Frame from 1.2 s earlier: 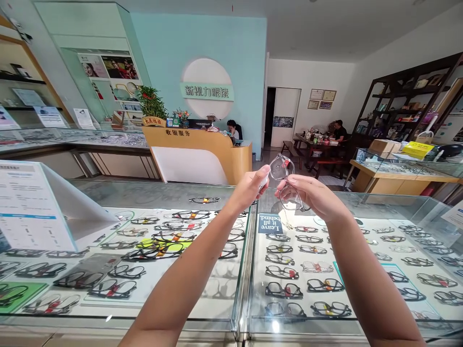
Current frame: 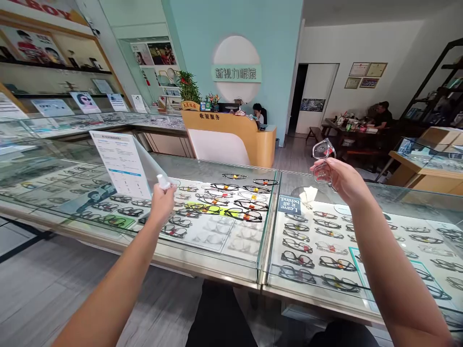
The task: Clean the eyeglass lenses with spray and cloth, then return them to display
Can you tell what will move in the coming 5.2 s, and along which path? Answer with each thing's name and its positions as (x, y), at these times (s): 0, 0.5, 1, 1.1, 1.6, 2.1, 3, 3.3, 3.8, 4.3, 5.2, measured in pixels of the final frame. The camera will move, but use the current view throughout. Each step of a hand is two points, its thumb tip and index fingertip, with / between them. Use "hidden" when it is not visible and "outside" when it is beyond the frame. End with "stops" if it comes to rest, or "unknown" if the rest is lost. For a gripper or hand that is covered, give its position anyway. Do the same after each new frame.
small white spray bottle: (166, 190) (154, 199) (157, 198) stops
clear-framed eyeglasses: (323, 162) (339, 173) (345, 179) (346, 180) (352, 181) (348, 182) (342, 184) (337, 186) (320, 188) (303, 185) (306, 170)
cream cleaning cloth: (308, 197) (308, 197) (308, 197) (308, 197) (308, 197) (311, 191) (292, 185) (287, 179) (285, 186) (289, 185) (296, 162)
left hand: (177, 186)/(172, 186) (166, 198)/(158, 202) (164, 200)/(150, 202) (161, 201)/(143, 199) (300, 193)/(298, 196) (315, 201)/(307, 196) (298, 179)/(293, 179) (288, 172)/(283, 174) (283, 177)/(281, 175) (286, 178)/(287, 180) (305, 157)/(300, 162)
right hand: (326, 159)/(316, 165) (344, 173)/(333, 177) (351, 177)/(339, 181) (353, 179)/(341, 182) (355, 179)/(344, 182) (351, 180)/(340, 184) (343, 183)/(334, 187) (339, 184)/(330, 188) (323, 187)/(315, 192) (306, 189)/(298, 196) (305, 169)/(297, 180)

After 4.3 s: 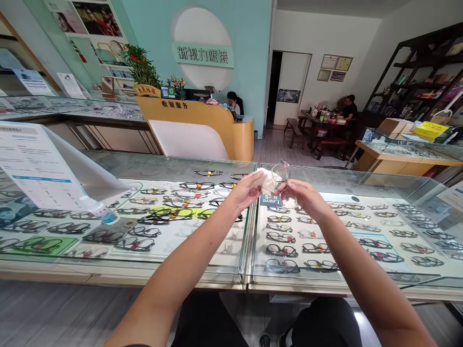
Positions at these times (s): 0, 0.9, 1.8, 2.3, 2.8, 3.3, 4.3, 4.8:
clear-framed eyeglasses: (283, 179) (285, 163) (297, 156) (293, 157) (290, 156) (290, 151) (286, 156) (302, 135)
cream cleaning cloth: (268, 180) (274, 155) (287, 143) (281, 146) (280, 142) (285, 137) (279, 142) (281, 150)
left hand: (265, 172)/(266, 174) (284, 148)/(278, 154) (298, 150)/(294, 149) (285, 133)/(287, 149) (293, 137)/(288, 145) (294, 143)/(286, 139) (280, 127)/(283, 144) (282, 134)/(283, 150)
right hand: (286, 184)/(278, 191) (285, 162)/(277, 174) (297, 152)/(292, 166) (293, 153)/(289, 168) (288, 153)/(282, 168) (294, 146)/(285, 161) (284, 155)/(278, 169) (310, 131)/(297, 143)

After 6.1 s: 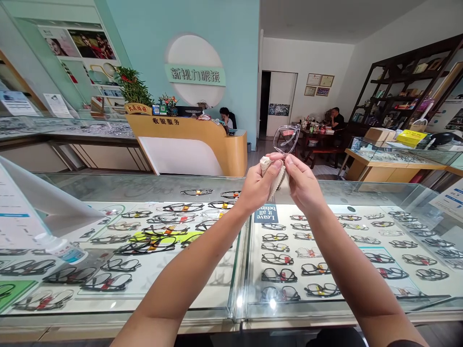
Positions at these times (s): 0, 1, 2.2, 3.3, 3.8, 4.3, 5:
left hand: (283, 161)/(287, 161) (281, 178)/(290, 167) (288, 182)/(289, 174) (284, 162)/(288, 163) (289, 182)/(290, 170) (279, 164)/(282, 176) (279, 158)/(285, 168)

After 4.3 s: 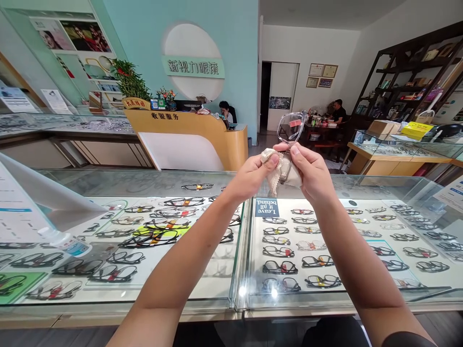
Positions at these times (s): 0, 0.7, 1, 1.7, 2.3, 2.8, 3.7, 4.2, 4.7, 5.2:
clear-framed eyeglasses: (288, 146) (292, 143) (307, 138) (304, 153) (305, 163) (301, 175) (288, 145) (292, 149) stops
cream cleaning cloth: (281, 170) (279, 163) (278, 158) (283, 183) (281, 198) stops
left hand: (280, 156)/(283, 169) (280, 150)/(286, 160) (276, 147)/(281, 156) (287, 185)/(285, 177) (281, 170)/(272, 132) (290, 175)/(282, 151) (278, 170)/(241, 129) (279, 179)/(246, 132) (283, 183)/(245, 135) (281, 178)/(246, 134)
right hand: (290, 148)/(276, 148) (292, 146)/(277, 145) (308, 137)/(294, 139) (307, 149)/(297, 161) (303, 156)/(302, 173) (301, 168)/(299, 187) (313, 170)/(326, 130) (317, 171)/(323, 137) (317, 171)/(319, 138) (316, 172)/(315, 142)

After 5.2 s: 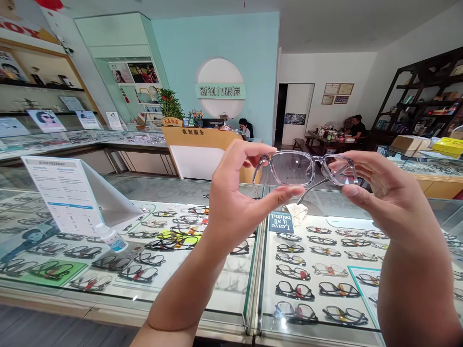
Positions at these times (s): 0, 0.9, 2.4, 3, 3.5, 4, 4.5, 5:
clear-framed eyeglasses: (313, 169) (313, 162) (308, 162) (308, 162) (302, 158) (299, 157) (304, 160) (308, 164)
left hand: (307, 194)/(276, 155) (287, 178)/(271, 150) (295, 178)/(271, 155) (299, 179)/(272, 155) (290, 170)/(270, 143) (288, 167)/(263, 139) (293, 171)/(269, 140) (296, 175)/(274, 143)
right hand: (337, 189)/(336, 161) (332, 184)/(342, 156) (336, 181)/(336, 150) (335, 177)/(333, 151) (325, 176)/(333, 151) (354, 157)/(341, 147) (356, 158)/(331, 154) (359, 158)/(329, 156)

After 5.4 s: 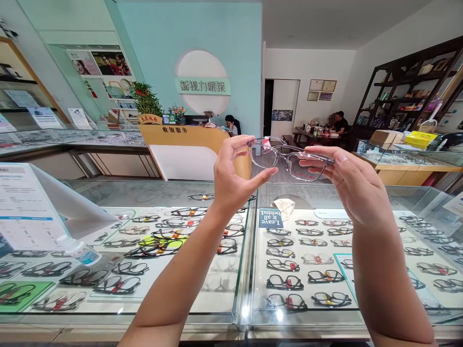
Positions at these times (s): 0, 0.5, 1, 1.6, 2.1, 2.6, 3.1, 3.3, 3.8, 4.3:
clear-framed eyeglasses: (287, 159) (288, 161) (288, 161) (289, 165) (288, 173) (285, 174) (273, 194) (247, 235) (223, 256) (202, 198)
left hand: (278, 171)/(254, 140) (278, 174)/(257, 142) (278, 174)/(258, 139) (283, 177)/(264, 146) (285, 183)/(273, 151) (285, 184)/(269, 144) (260, 224)/(256, 222) (251, 256)/(254, 247) (225, 268)/(227, 267) (200, 204)/(198, 202)
right hand: (333, 152)/(307, 151) (334, 152)/(304, 152) (334, 153)/(304, 153) (307, 163)/(300, 157) (294, 175)/(291, 180) (290, 176)/(284, 181) (282, 196)/(276, 198) (252, 240)/(249, 239) (230, 301)/(219, 280) (289, 213)/(293, 220)

